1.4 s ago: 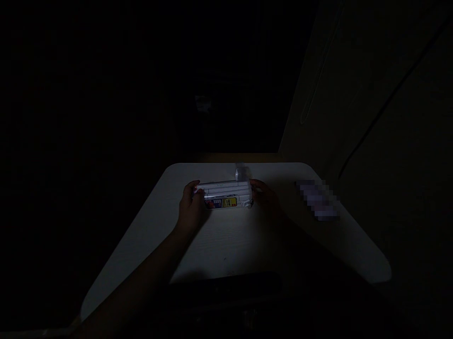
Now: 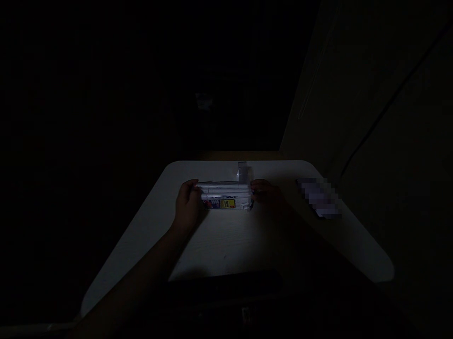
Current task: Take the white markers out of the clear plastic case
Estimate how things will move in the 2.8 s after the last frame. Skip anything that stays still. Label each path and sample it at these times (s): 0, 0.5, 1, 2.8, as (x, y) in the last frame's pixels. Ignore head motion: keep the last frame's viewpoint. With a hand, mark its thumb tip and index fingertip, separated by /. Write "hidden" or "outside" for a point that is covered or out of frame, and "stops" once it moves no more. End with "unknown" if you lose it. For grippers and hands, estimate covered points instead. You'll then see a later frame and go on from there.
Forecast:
right hand: (252, 198)/(249, 191) (250, 198)/(249, 192) (252, 199)/(249, 193) (277, 177)/(273, 178)

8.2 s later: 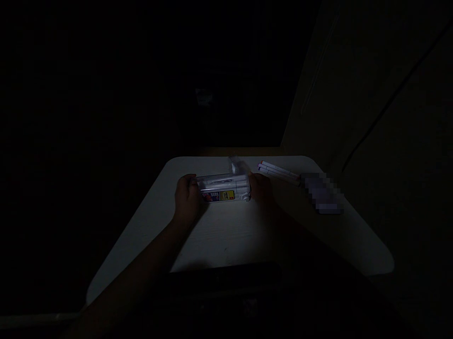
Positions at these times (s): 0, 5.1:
right hand: (247, 174)/(246, 187) (272, 186)/(272, 181)

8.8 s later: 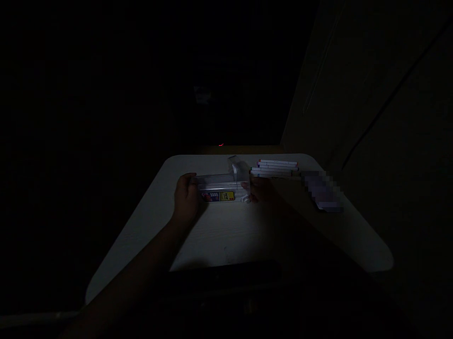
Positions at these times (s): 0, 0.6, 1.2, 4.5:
bunch of white markers: hidden (238, 187) (238, 188) (276, 164)
right hand: (238, 183)/(248, 192) (251, 179)/(255, 190) (250, 178)/(253, 191) (286, 163)/(285, 160)

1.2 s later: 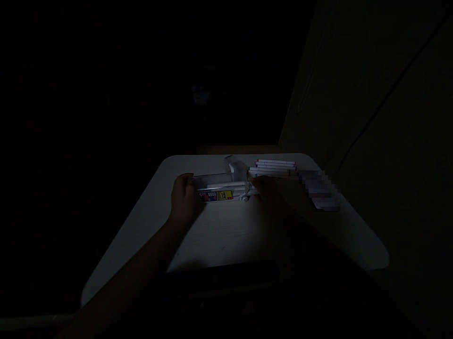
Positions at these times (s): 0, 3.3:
bunch of white markers: (236, 187) (274, 164)
right hand: (248, 178)/(251, 191) (284, 163)/(283, 159)

